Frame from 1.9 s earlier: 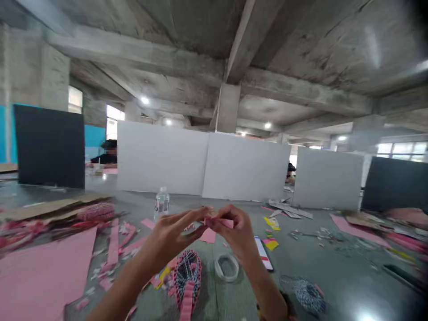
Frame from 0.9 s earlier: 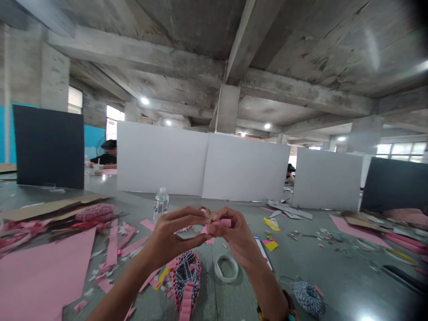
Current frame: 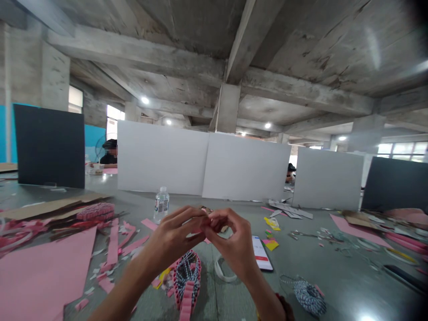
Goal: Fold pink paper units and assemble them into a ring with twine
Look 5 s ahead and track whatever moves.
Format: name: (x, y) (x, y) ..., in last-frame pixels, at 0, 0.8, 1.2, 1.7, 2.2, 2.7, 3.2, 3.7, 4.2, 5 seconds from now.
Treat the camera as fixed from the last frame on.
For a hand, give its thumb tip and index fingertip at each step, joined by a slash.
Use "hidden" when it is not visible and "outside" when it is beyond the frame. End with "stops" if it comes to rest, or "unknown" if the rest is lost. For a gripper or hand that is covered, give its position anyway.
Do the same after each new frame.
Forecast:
small folded pink paper unit: (206, 223) (209, 236) (203, 229) (209, 222) (206, 228) (207, 237) (209, 234) (211, 241) (208, 242) (208, 239)
left hand: (207, 230)/(212, 225) (214, 244)/(216, 234) (208, 239)/(210, 228) (203, 226)/(207, 220) (204, 228)/(209, 224) (208, 238)/(215, 234) (205, 241)/(211, 231) (211, 248)/(212, 244) (207, 249)/(211, 244) (203, 242)/(208, 243)
right hand: (207, 227)/(209, 220) (213, 242)/(207, 212) (206, 238)/(208, 223) (212, 223)/(222, 221) (208, 230)/(212, 227) (209, 244)/(215, 229) (210, 238)/(220, 231) unknown

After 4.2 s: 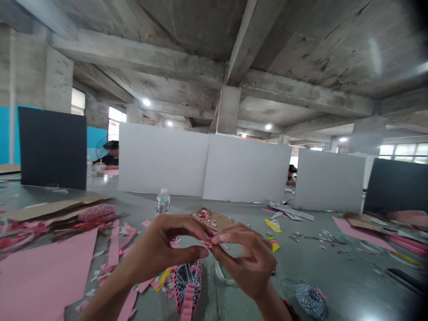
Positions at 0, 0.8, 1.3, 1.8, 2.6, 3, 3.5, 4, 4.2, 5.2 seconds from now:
small folded pink paper unit: (209, 243) (209, 240) (210, 237) (205, 235) (205, 240) (206, 237) (206, 240) (207, 236) (208, 235) (222, 223)
pink paper ring with green lining: (188, 302) (188, 302) (188, 302) (188, 302) (188, 302) (188, 302) (188, 302) (188, 302) (188, 302) (190, 314)
left hand: (209, 251)/(212, 246) (205, 244)/(209, 244) (206, 243)/(212, 240) (206, 239)/(207, 239) (206, 242)/(204, 239) (203, 237)/(202, 239) (206, 240)/(204, 246) (201, 240)/(207, 244) (199, 239)/(206, 243) (190, 311)/(206, 277)
right hand: (215, 248)/(220, 240) (214, 246)/(217, 247) (212, 241)/(218, 240) (213, 243)/(209, 239) (211, 242)/(208, 239) (212, 238)/(207, 237) (209, 244)/(207, 240) (212, 237)/(208, 241) (212, 237)/(207, 240) (228, 221)/(225, 222)

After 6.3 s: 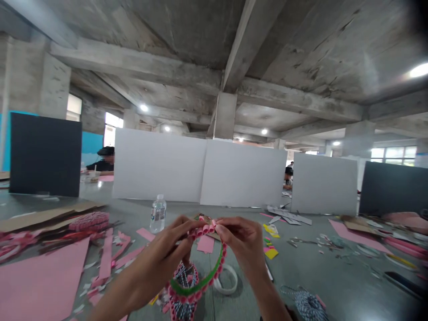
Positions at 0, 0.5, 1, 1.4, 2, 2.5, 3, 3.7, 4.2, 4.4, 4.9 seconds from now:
small folded pink paper unit: (213, 223) (216, 221) (212, 224) (212, 220) (227, 210) (237, 205) (237, 206) (230, 209) (205, 237) (204, 236) (202, 242)
pink paper ring with green lining: (198, 263) (196, 260) (193, 262) (192, 257) (207, 242) (211, 232) (212, 228) (189, 243) (191, 289) (188, 290) (188, 287)
left hand: (193, 236)/(206, 223) (211, 230)/(214, 223) (209, 230)/(213, 221) (207, 234)/(207, 212) (197, 252)/(196, 239) (190, 255)/(193, 208) (188, 228)/(189, 206) (193, 231)/(193, 223) (203, 255)/(188, 251) (205, 250)/(191, 249) (202, 250)/(193, 249)
right hand: (217, 226)/(215, 225) (218, 225)/(218, 224) (214, 232)/(215, 228) (214, 228)/(214, 226) (229, 218)/(230, 211) (240, 209)/(241, 204) (240, 208)/(241, 204) (231, 215)/(231, 210) (210, 238)/(208, 236) (208, 237)/(208, 236) (206, 243)/(204, 242)

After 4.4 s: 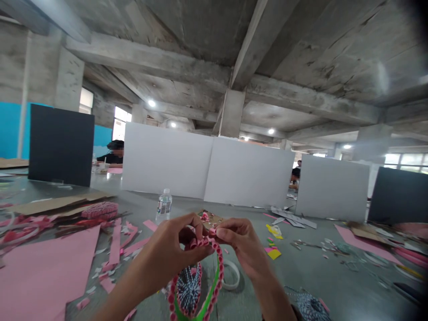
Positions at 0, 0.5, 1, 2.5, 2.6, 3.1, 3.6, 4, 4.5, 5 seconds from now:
small folded pink paper unit: (213, 231) (210, 237) (212, 235) (214, 235) (212, 234) (224, 256) hidden hidden hidden (220, 295)
pink paper ring with green lining: (197, 281) (197, 278) (200, 279) (204, 279) (206, 281) outside outside (197, 320) stops
white tape roll: (230, 275) (230, 275) (230, 275) (230, 275) (230, 275) (230, 275) (230, 275) (232, 270) (232, 269) (235, 262)
left hand: (213, 244)/(199, 243) (210, 244)/(202, 242) (213, 241)/(205, 241) (214, 242)/(207, 244) (213, 245)/(206, 246) (197, 313)/(207, 309) outside/(206, 319) (214, 275)/(224, 273) (217, 277)/(222, 279) (223, 261)/(224, 263)
right hand: (217, 232)/(216, 231) (215, 238)/(213, 236) (216, 238)/(214, 239) (216, 238)/(215, 241) (216, 237)/(214, 239) (221, 250)/(223, 257) (224, 286)/(225, 303) (224, 296)/(215, 297) (228, 301)/(215, 302) (232, 268)/(227, 260)

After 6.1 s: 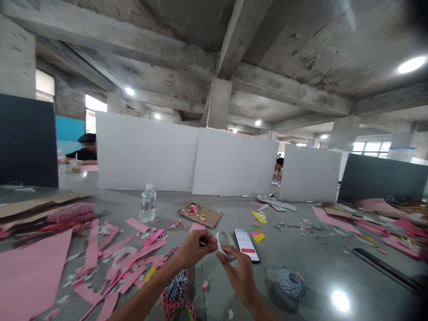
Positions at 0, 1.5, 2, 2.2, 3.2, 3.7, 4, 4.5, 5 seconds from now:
small folded pink paper unit: (205, 285) (205, 285) (205, 285) (205, 285) (205, 285) (205, 285) (205, 285) (213, 257) (192, 224)
white tape roll: (226, 245) (225, 246) (228, 252) (228, 252) (232, 251) (224, 263) (232, 265) stops
left hand: (220, 246)/(215, 247) (218, 245)/(219, 248) (220, 246)/(220, 248) (219, 246)/(220, 249) (219, 242)/(220, 247) (210, 224)/(207, 231) (209, 222)/(207, 227) (209, 239)/(212, 233) (192, 223)/(188, 203)
right hand: (220, 252)/(218, 250) (222, 251)/(220, 243) (225, 249)/(220, 247) (224, 250)/(219, 249) (228, 249)/(222, 248) (216, 266)/(211, 260) (209, 290)/(207, 278) (215, 254)/(214, 254) (202, 219)/(199, 224)

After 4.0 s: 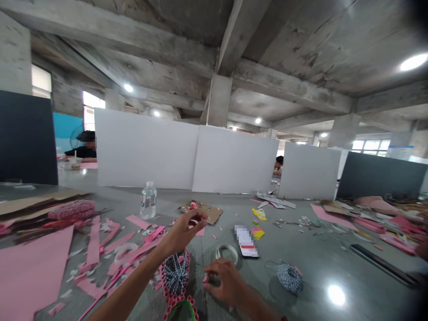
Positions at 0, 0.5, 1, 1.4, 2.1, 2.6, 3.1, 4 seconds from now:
small folded pink paper unit: (206, 279) (213, 252) (193, 220) (183, 223) (202, 204) (195, 204) stops
left hand: (209, 219)/(207, 223) (210, 235)/(212, 229) (193, 220)/(189, 200) (185, 222)/(181, 198) (184, 211)/(185, 213) (190, 208)/(196, 209) stops
right hand: (209, 285)/(208, 273) (216, 250)/(214, 250) (203, 215)/(200, 220) (192, 223)/(191, 213) (198, 206)/(201, 205) (197, 209)/(201, 208) (198, 209)/(202, 210) (197, 212)/(206, 211)

